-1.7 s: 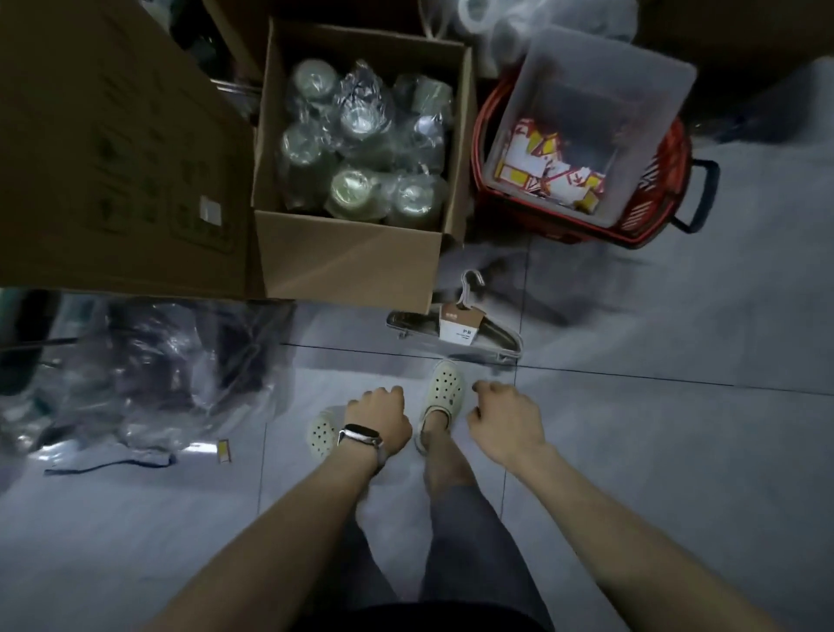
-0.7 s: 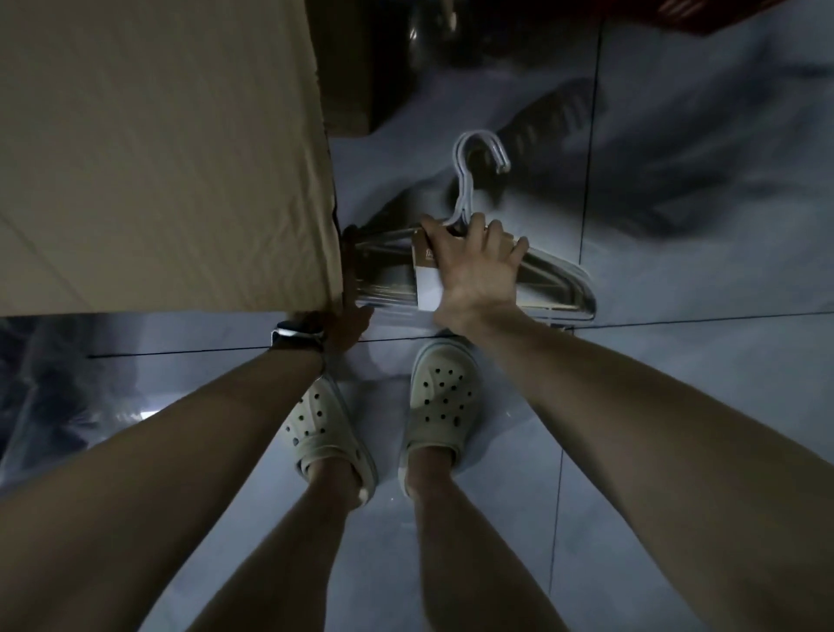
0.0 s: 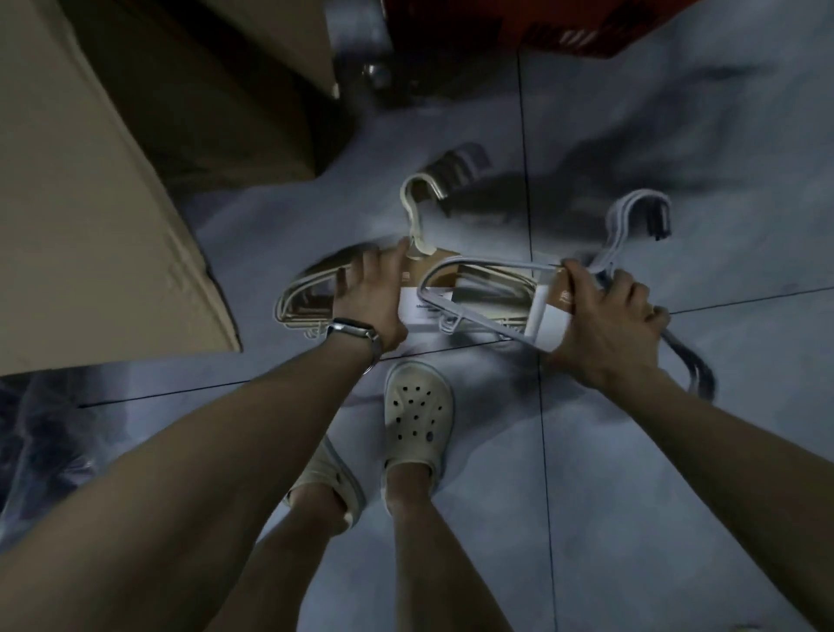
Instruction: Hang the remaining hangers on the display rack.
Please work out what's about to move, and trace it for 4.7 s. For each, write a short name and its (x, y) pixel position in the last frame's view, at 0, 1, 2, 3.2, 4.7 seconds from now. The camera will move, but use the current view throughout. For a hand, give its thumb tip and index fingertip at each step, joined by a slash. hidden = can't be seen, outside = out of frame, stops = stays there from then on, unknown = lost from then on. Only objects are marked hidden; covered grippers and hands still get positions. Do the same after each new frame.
bundle of grey hangers: (573, 313) outside hidden hidden hidden
bundle of cream hangers: (420, 289) (501, 371) hidden hidden hidden
left hand: (399, 335)/(403, 236) (566, 467)/(479, 274) unknown
right hand: (535, 357)/(571, 267) (758, 560)/outside unknown

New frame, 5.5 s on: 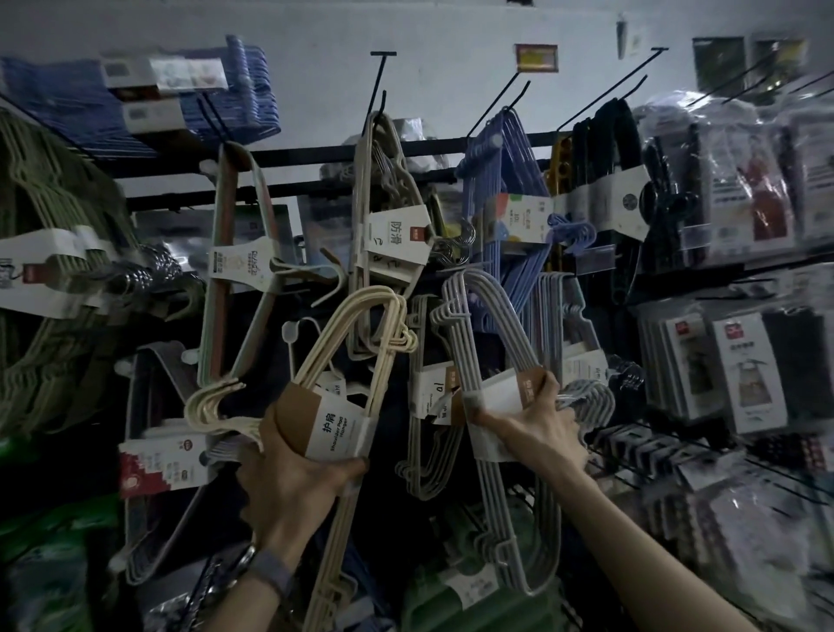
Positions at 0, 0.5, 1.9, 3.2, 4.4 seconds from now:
bundle of grey hangers: (504, 414) (464, 397) (447, 402) hidden (439, 364)
bundle of cream hangers: (326, 430) (321, 434) (336, 426) (433, 423) (494, 419)
left hand: (379, 462)/(278, 401) (366, 468)/(267, 412) (385, 455)/(296, 393) (423, 426)/(451, 419) (468, 391)/(477, 402)
right hand: (463, 397)/(548, 370) (431, 393)/(512, 366) (419, 381)/(494, 371) (448, 406)/(439, 402) (506, 392)/(509, 409)

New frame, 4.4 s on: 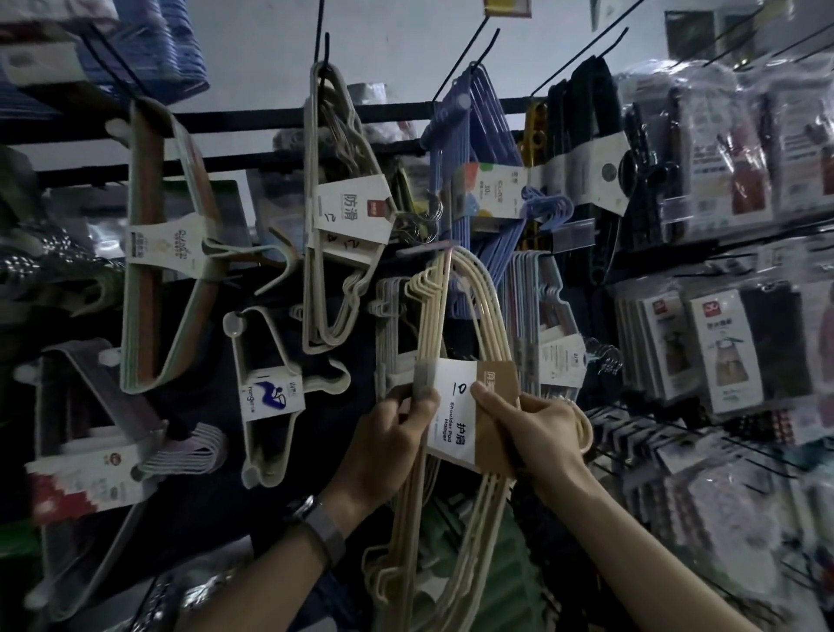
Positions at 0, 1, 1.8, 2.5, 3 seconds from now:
bundle of cream hangers: (463, 420) (432, 401) (423, 394) (428, 400) (438, 405)
left hand: (432, 389)/(444, 401) (399, 382)/(406, 380) (406, 383)/(392, 368) (408, 396)/(407, 405) (427, 427)/(428, 439)
right hand: (476, 389)/(481, 406) (434, 376)/(443, 389) (433, 384)/(446, 360) (436, 388)/(456, 350) (465, 415)/(468, 378)

